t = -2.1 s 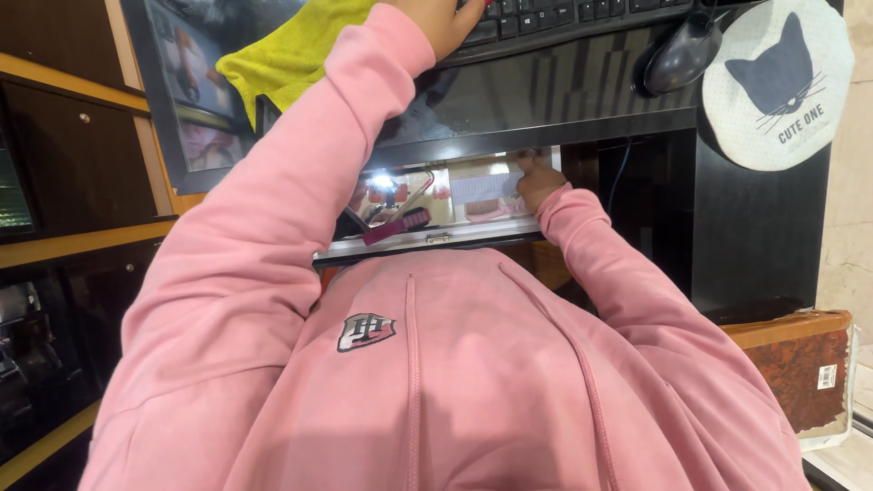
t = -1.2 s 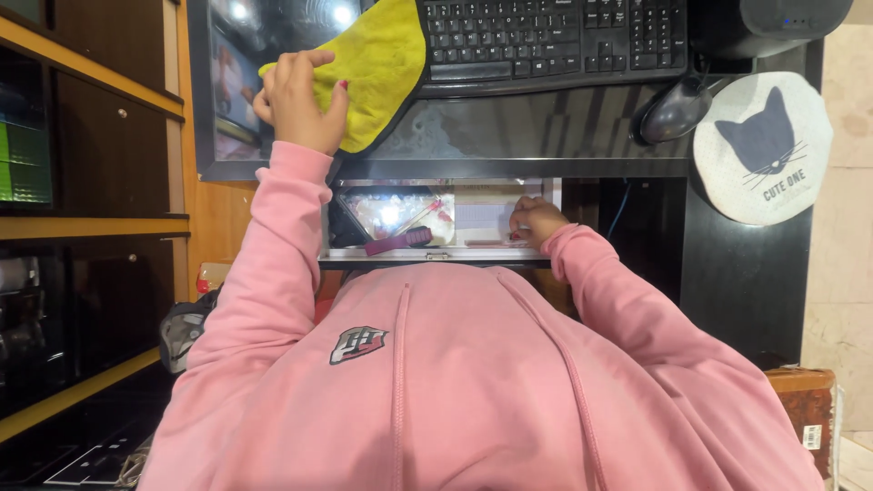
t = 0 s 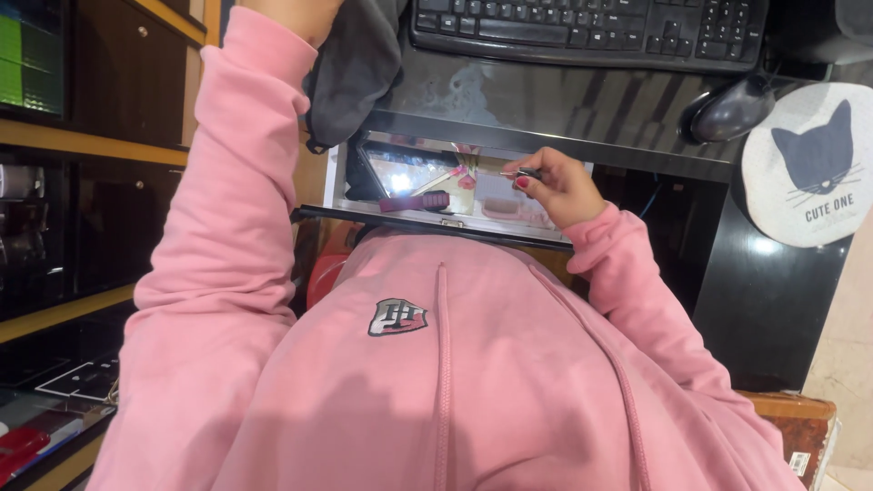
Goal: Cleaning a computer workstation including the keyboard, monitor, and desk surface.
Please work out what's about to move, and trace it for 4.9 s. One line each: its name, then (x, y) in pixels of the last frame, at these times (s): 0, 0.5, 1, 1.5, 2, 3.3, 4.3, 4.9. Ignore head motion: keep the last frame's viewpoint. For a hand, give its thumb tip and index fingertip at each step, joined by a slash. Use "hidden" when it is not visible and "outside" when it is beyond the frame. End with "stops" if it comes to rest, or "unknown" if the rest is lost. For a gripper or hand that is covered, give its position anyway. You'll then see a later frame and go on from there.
yellow and gray cleaning cloth: (411, 50) (455, 84) (522, 136) (512, 161) (523, 119) (585, 198) (539, 105) (572, 84)
small black tool with metal tip: (525, 173) (626, 102) (629, 57) (598, 124) (630, 142) (622, 210) (592, 48) (628, 15)
right hand: (520, 183)/(517, 176) (636, 120)/(643, 117) (624, 70)/(634, 48) (615, 145)/(621, 109) (584, 170)/(616, 126) (595, 197)/(607, 165) (578, 49)/(596, 21) (622, 19)/outside

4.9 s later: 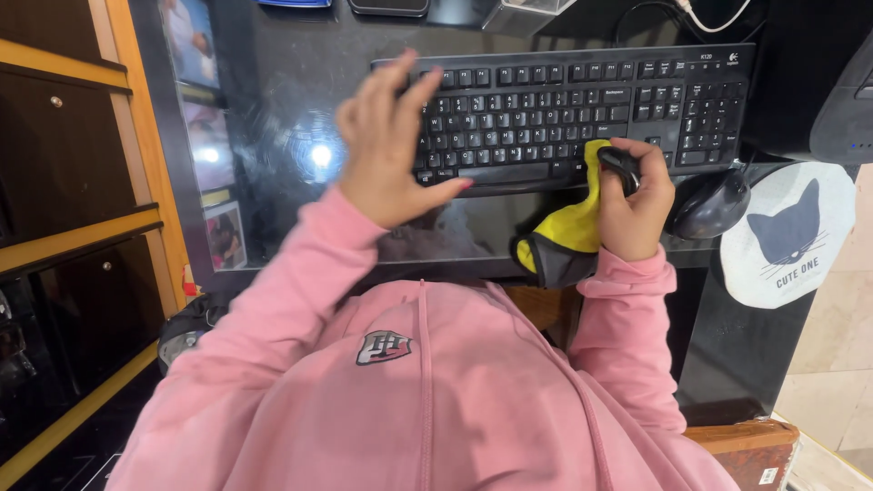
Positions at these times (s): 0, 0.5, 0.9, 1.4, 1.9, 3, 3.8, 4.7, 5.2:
yellow and gray cleaning cloth: (566, 232) (559, 203) (456, 208) (456, 203) (425, 165) (569, 194) (564, 188) (517, 173) (527, 184)
small black tool with metal tip: (618, 165) (580, 157) (432, 164) (438, 163) (440, 154) (586, 169) (578, 168) (527, 170) (538, 167)
left hand: (463, 184)/(433, 77) (418, 214)/(380, 70) (413, 212)/(376, 64) (409, 212)/(379, 65) (410, 212)/(384, 67) (413, 214)/(391, 70) (414, 211)/(395, 70) stops
right hand: (612, 167)/(617, 147) (584, 160)/(572, 139) (455, 175)/(428, 144) (463, 174)/(432, 142) (457, 179)/(422, 148) (589, 168)/(591, 150) (582, 167)/(584, 151) (532, 173)/(532, 146) (541, 173)/(543, 144)

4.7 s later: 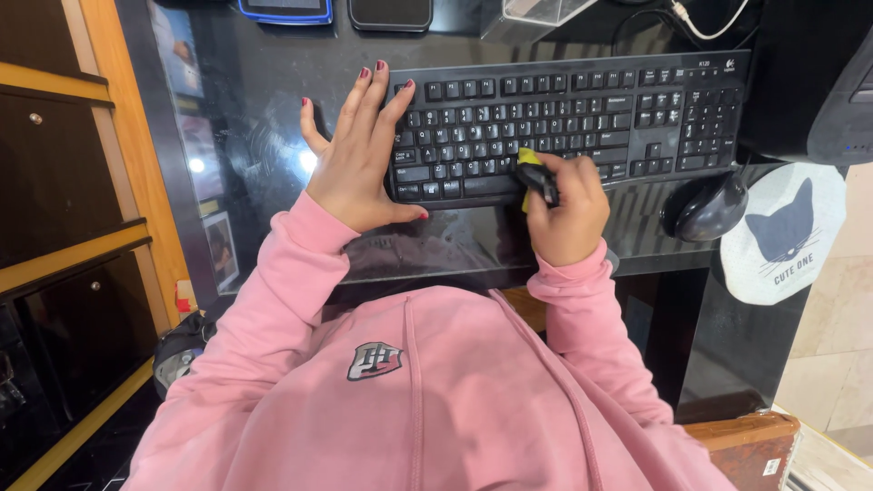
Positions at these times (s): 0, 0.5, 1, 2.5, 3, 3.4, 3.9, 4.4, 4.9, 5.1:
yellow and gray cleaning cloth: (528, 184) (538, 194) (536, 202) (520, 190) (524, 213) (520, 205) (498, 169) (499, 178) (485, 173) (484, 177)
small black tool with metal tip: (537, 181) (549, 178) (547, 187) (530, 119) (532, 134) (515, 126) (500, 87) (497, 94) (480, 89) (482, 100)
left hand: (424, 224)/(407, 86) (422, 223)/(407, 86) (421, 221)/(408, 82) (442, 212)/(448, 61) (448, 227)/(449, 70) (450, 234)/(434, 84) (428, 227)/(426, 72) (424, 226)/(421, 68) (422, 224)/(388, 67) (405, 225)/(387, 66)
right hand: (542, 184)/(543, 158) (551, 183)/(554, 155) (541, 194)/(544, 168) (535, 129)/(530, 107) (523, 139)/(533, 117) (505, 135)/(514, 116) (495, 99)/(503, 83) (487, 107)/(497, 89) (479, 95)/(487, 82) (471, 107)/(479, 90)

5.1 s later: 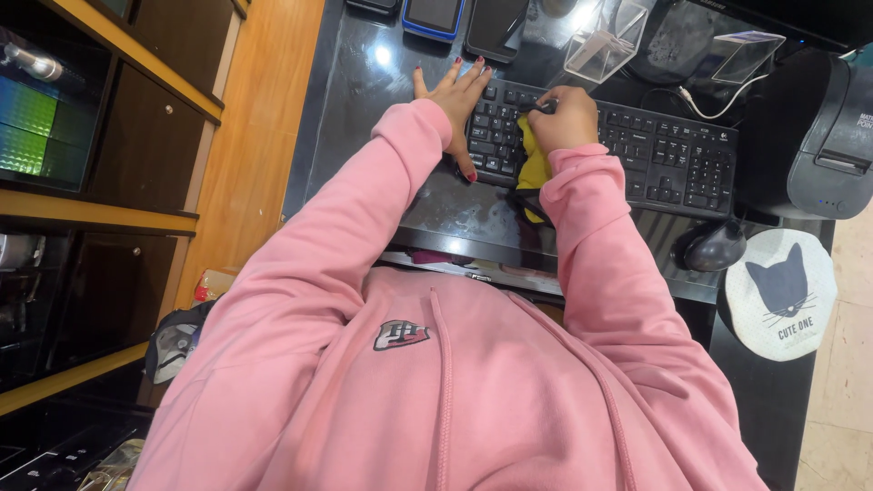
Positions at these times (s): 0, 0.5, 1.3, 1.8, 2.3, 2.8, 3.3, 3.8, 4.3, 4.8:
yellow and gray cleaning cloth: (532, 169) (510, 166) (511, 182) (507, 183) (501, 178) (497, 197) (504, 206) (506, 216) (597, 240) (586, 239)
small black tool with metal tip: (543, 108) (513, 100) (512, 127) (491, 133) (484, 141) (486, 156) (506, 151) (506, 162) (642, 204) (621, 198)
right hand: (535, 110)/(542, 102) (510, 105)/(518, 98) (504, 132)/(510, 120) (503, 140)/(491, 121) (499, 150)/(490, 132) (503, 161)/(491, 144) (502, 155)/(510, 146) (502, 171)/(507, 159) (635, 198)/(641, 194) (617, 196)/(626, 189)

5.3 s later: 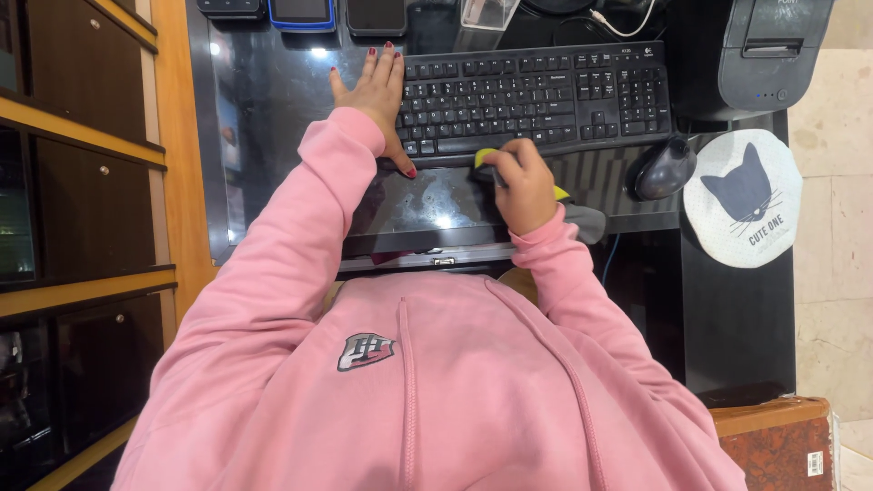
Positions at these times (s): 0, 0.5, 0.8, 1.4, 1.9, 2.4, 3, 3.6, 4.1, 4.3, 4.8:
yellow and gray cleaning cloth: (559, 202) (496, 175) (489, 201) (464, 204) (442, 203) (566, 199) (578, 201) (564, 205) (557, 207) (556, 204) (566, 198)
small black tool with metal tip: (488, 173) (490, 160) (479, 163) (453, 166) (423, 168) (589, 153) (603, 160) (597, 156) (584, 150) (580, 144) (604, 138)
left hand: (410, 179)/(396, 53) (410, 179)/(395, 53) (399, 181)/(384, 52) (392, 181)/(379, 57) (389, 179)/(379, 57) (392, 181)/(380, 57) (394, 174)/(384, 44) stops
right hand: (506, 175)/(494, 157) (508, 163)/(491, 143) (495, 171)/(480, 148) (461, 172)/(446, 151) (441, 175)/(424, 155) (599, 159)/(590, 139) (614, 168)/(622, 149) (597, 161)/(603, 143) (583, 152)/(593, 138) (580, 150)/(593, 136) (596, 135)/(608, 130)

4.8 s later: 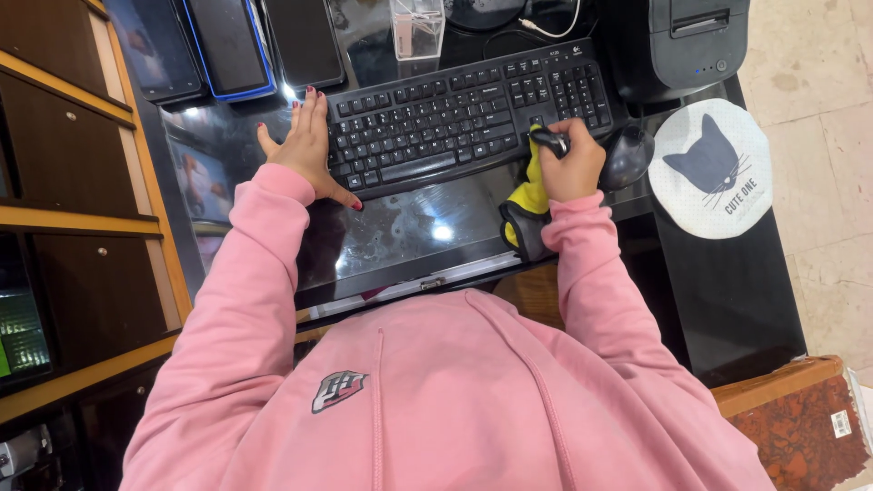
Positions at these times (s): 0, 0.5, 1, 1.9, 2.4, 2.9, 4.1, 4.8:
yellow and gray cleaning cloth: (527, 205) (522, 202) (524, 196) (529, 198) (530, 199) (530, 192) (538, 181) (505, 229)
small black tool with metal tip: (550, 140) (543, 135) (545, 128) (553, 129) (558, 141) (550, 117) (580, 137) (535, 202)
left hand: (360, 214)/(316, 94) (360, 215)/(317, 98) (361, 215)/(317, 97) (361, 216)/(323, 95) (361, 214)/(322, 94) (388, 204)/(367, 79) (524, 155)/(515, 103) (504, 163)/(511, 157)
right hand: (542, 139)/(552, 132) (539, 132)/(548, 129) (540, 129)/(548, 122) (550, 126)/(560, 120) (554, 137)/(567, 134) (549, 116)/(557, 105) (556, 139)/(560, 127) (509, 210)/(530, 181)

